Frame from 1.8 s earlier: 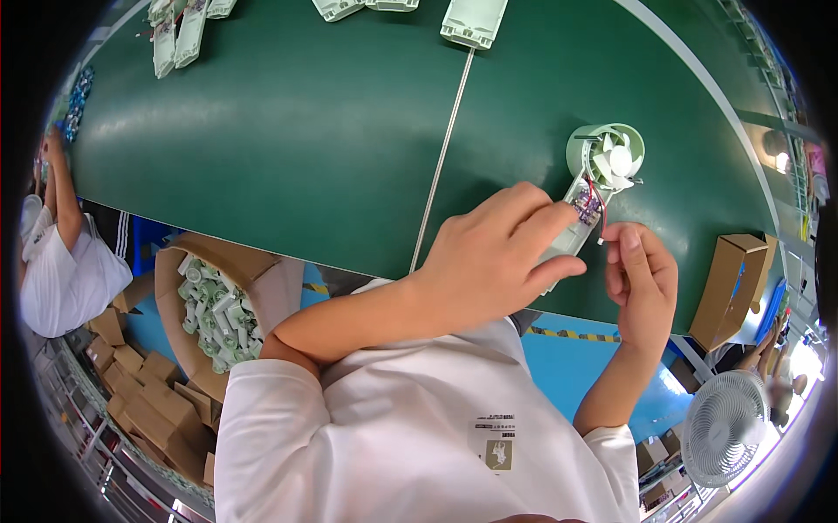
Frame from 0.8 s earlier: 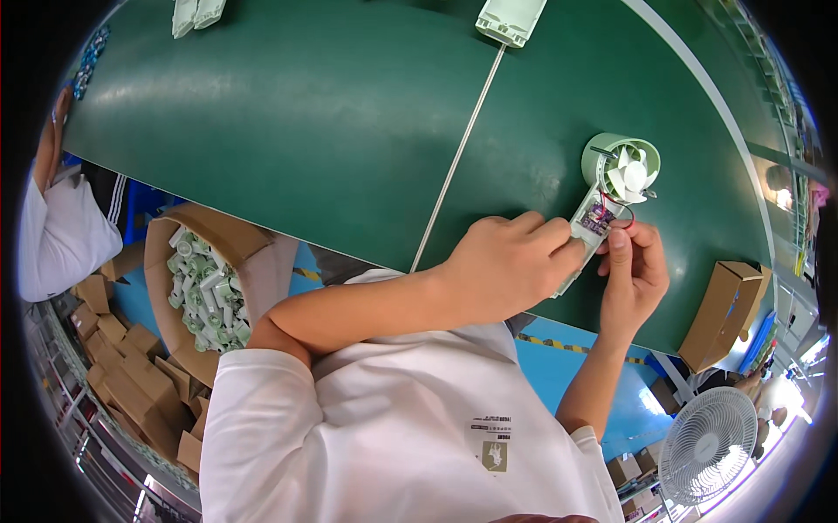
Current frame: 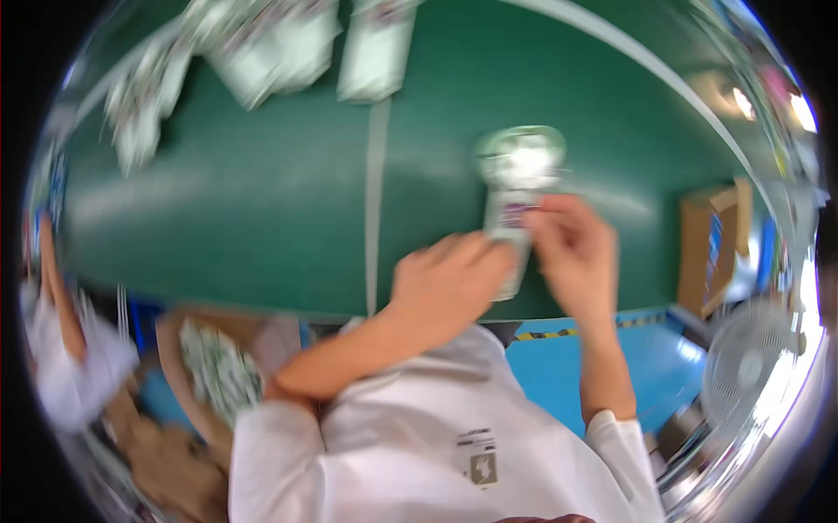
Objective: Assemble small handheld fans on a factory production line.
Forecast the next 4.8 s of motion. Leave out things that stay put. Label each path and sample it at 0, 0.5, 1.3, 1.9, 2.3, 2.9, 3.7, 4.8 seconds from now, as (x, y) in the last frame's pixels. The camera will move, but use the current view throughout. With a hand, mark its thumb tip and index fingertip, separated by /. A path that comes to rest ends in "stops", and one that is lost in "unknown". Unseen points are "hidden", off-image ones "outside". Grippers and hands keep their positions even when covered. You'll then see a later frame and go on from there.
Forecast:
mint green handheld fan: (515, 209) (464, 210) (480, 212) (480, 212) (480, 212) (480, 212) (498, 210) (488, 216)
blue cylindrical battery: hidden hidden hidden hidden (545, 297) (561, 264) (546, 252) (509, 280)
left hand: (498, 265)/(499, 257) (459, 267)/(451, 264) (522, 308)/(535, 282) (507, 305)/(513, 297) (485, 291)/(508, 284) (508, 282)/(504, 262) (485, 286)/(497, 273) (485, 316)/(492, 258)
right hand: (527, 215)/(531, 204) (718, 218)/(717, 225) (601, 278)/(591, 281) (527, 299)/(523, 295) (521, 288)/(517, 278) (527, 265)/(532, 260) (525, 227)/(524, 225) (527, 268)/(531, 237)

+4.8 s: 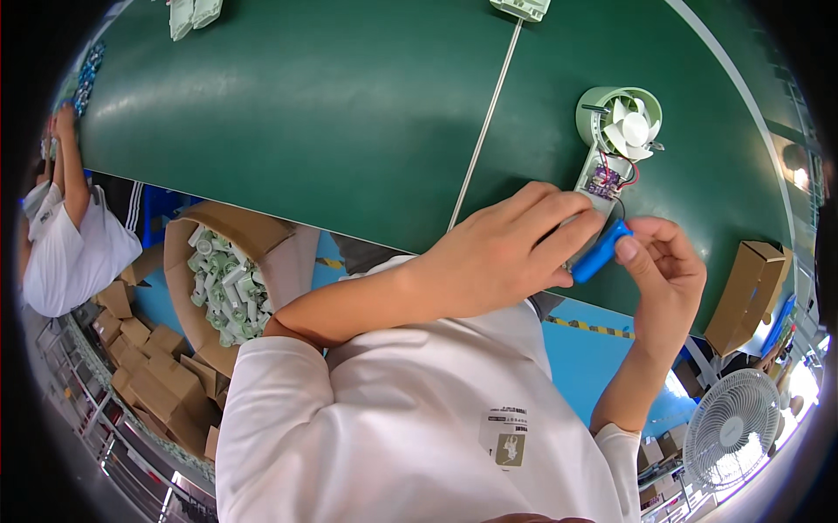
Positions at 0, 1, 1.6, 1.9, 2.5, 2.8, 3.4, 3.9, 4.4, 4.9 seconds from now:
mint green handheld fan: (605, 178) (594, 181) (671, 73) outside hidden hidden hidden hidden hidden hidden
mint green handheld fan: (521, 8) (521, 8) (521, 8) (521, 8) outside (590, 96) (636, 202) stops
blue cylindrical battery: (598, 252) (572, 237) (658, 98) outside hidden hidden hidden hidden hidden hidden
left hand: (558, 282)/(596, 223) (587, 207)/(571, 175) (671, 65)/(652, 72) unknown
right hand: (618, 246)/(628, 216) (585, 217)/(600, 195) (633, 207)/(643, 186) (634, 203)/(638, 188) (535, 6)/(545, 30) (591, 147)/(599, 172) (628, 250)/(622, 258) (635, 232)/(619, 230) (632, 233)/(623, 229) (636, 211)/(643, 200)

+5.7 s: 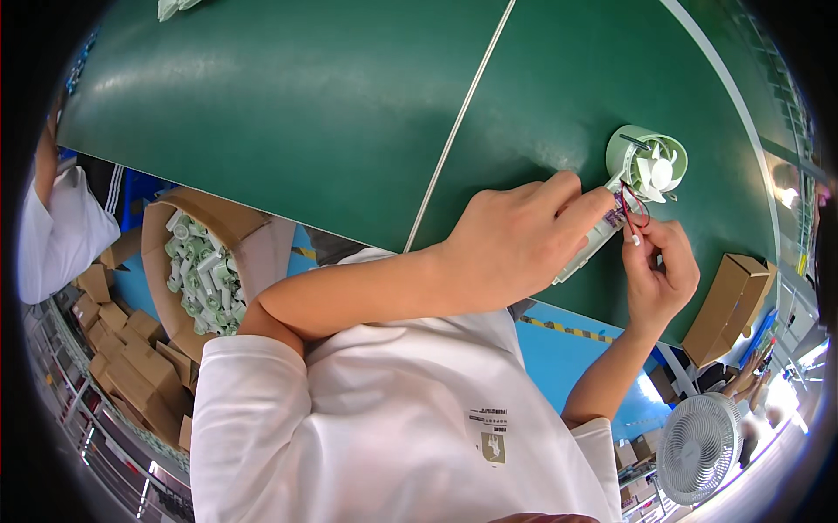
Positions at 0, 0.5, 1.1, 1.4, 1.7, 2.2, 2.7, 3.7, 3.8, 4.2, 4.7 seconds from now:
mint green handheld fan: (619, 204) (614, 207) (634, 221) (634, 207) (635, 202) (630, 210) (619, 208) (623, 203) (641, 212) (610, 196) (610, 196)
left hand: (570, 237)/(599, 200) (562, 238)/(586, 205) (583, 259)/(603, 211) (614, 257)/(629, 228) (620, 251)/(635, 230) (588, 230)/(617, 211) (584, 237)/(609, 198) (583, 244)/(594, 194) (583, 250)/(603, 203) (550, 215)/(544, 132) (559, 226)/(570, 150)
right hand: (627, 227)/(636, 218) (611, 222)/(621, 224) (641, 240)/(620, 242) (615, 237)/(596, 245) (603, 241)/(592, 238) (609, 229)/(595, 223) (610, 234)/(603, 226) (609, 223)/(617, 211) (616, 225)/(624, 221) (752, 285)/(749, 277) (753, 303)/(758, 286)

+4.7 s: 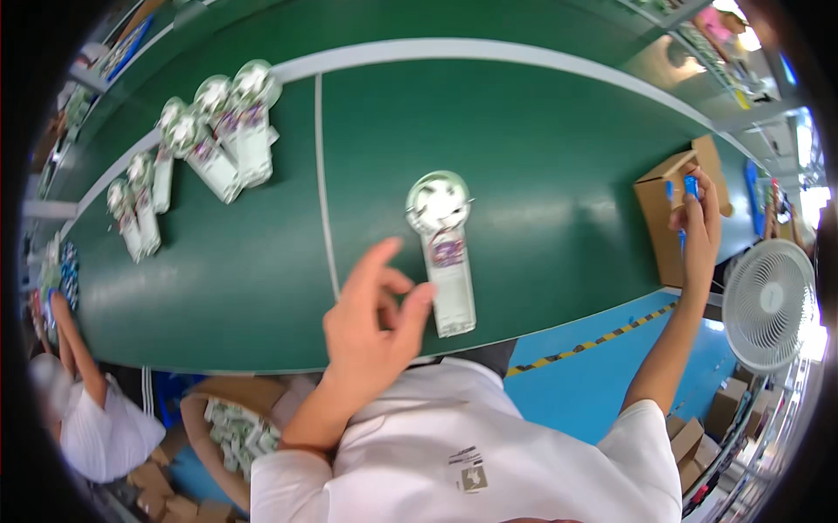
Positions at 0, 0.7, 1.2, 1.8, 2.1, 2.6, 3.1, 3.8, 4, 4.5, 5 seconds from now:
mint green handheld fan: (446, 251) (446, 251) (446, 251) (466, 241) (469, 236) (467, 236) (462, 234) (460, 229) (462, 235) (463, 240) (479, 124)
blue cylindrical battery: (690, 190) (602, 236) (484, 290) (480, 275) (484, 284) (480, 299) (439, 300) (433, 296) (432, 300) (442, 297) (462, 154)
left hand: (428, 291)/(394, 243) (477, 318)/(475, 299) (471, 308)/(465, 296) (488, 316)/(470, 300) (489, 318)/(472, 300) (484, 326)/(467, 299) (477, 331)/(459, 270) (477, 327)/(453, 255) (482, 328)/(455, 260) (453, 265)/(444, 256) (482, 111)/(476, 136)
right hand: (688, 192)/(684, 174) (511, 310)/(509, 314) (491, 297)/(486, 292) (495, 252)/(489, 247) (493, 250)/(497, 239) (503, 277)/(495, 255) (482, 282)/(487, 250) (476, 276)/(477, 248) (467, 283)/(469, 258) (469, 281)/(476, 242) (538, 234)/(539, 226)

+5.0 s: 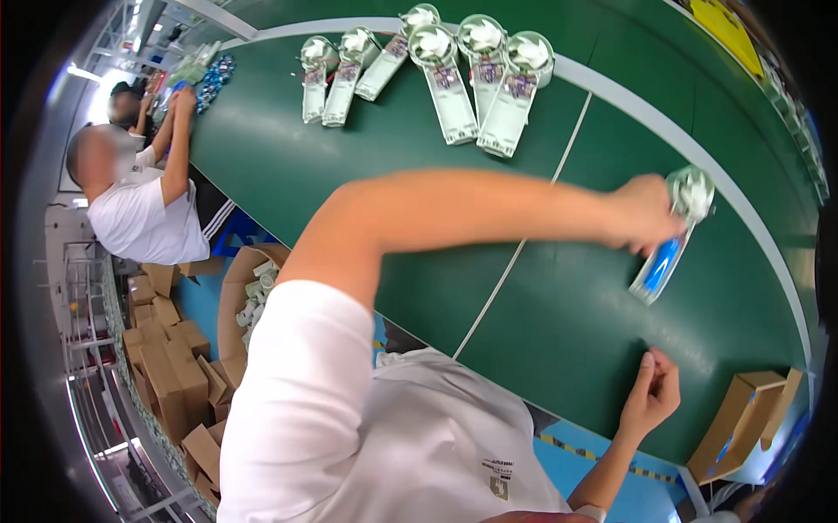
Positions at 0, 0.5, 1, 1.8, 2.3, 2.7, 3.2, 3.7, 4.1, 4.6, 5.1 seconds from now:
mint green handheld fan: (673, 233) (648, 43) stops
mint green handheld fan: (519, 90) (519, 90) (579, 230) (584, 319) (580, 313) (535, 306) (528, 317) (519, 313) (520, 314) (522, 317) (527, 317)
blue cylindrical battery: (660, 264) (661, 54) stops
left hand: (684, 228)/(666, 244) (596, 35)/(557, 11) (651, 178)/(611, 180) (574, 354)/(576, 300) (581, 333)/(585, 250) (537, 327)/(537, 245) (535, 341)/(544, 262) (532, 336)/(538, 263) (537, 340)/(546, 266) (541, 340)/(547, 273) (545, 341)/(548, 272)
right hand: (648, 353)/(653, 348) (648, 355)/(647, 353) (640, 347)/(637, 343) (615, 333)/(607, 330) (633, 273)/(618, 218) (589, 250)/(567, 230) (598, 301)/(590, 273) (590, 296)/(589, 263) (592, 296)/(589, 268) (604, 302)/(611, 285) (567, 349)/(585, 337)

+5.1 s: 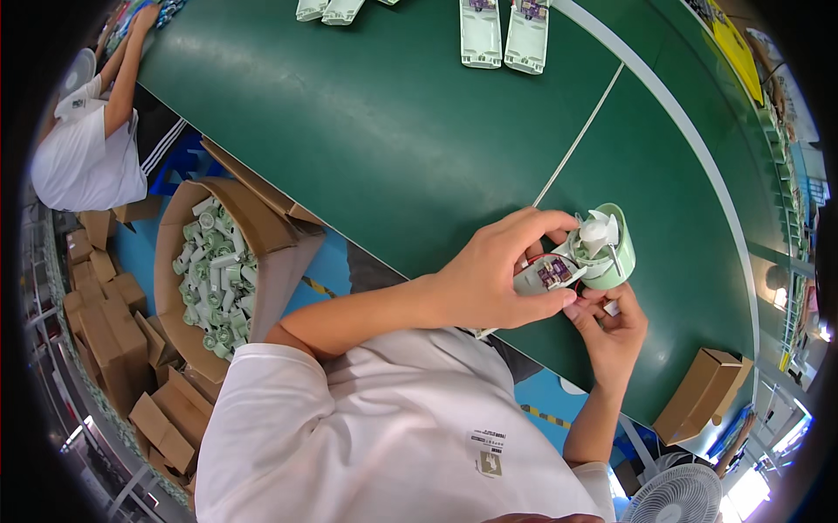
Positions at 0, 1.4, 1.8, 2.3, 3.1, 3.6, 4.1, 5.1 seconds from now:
mint green handheld fan: (560, 269) (589, 329) (598, 339) (562, 315) (548, 306) (552, 306) stops
left hand: (562, 297)/(573, 225) (588, 362)/(629, 270) (593, 370)/(633, 286) (580, 295)/(596, 290) (558, 263)/(569, 291) (553, 277)/(561, 281) (556, 299)/(564, 265) (550, 318)/(561, 253)
right hand: (568, 306)/(587, 296) (587, 347)/(623, 314) (586, 366)/(634, 333) (610, 351)/(621, 338) (576, 349)/(596, 342) (562, 351)/(586, 336) (583, 342)/(605, 333) (577, 345)/(594, 344)

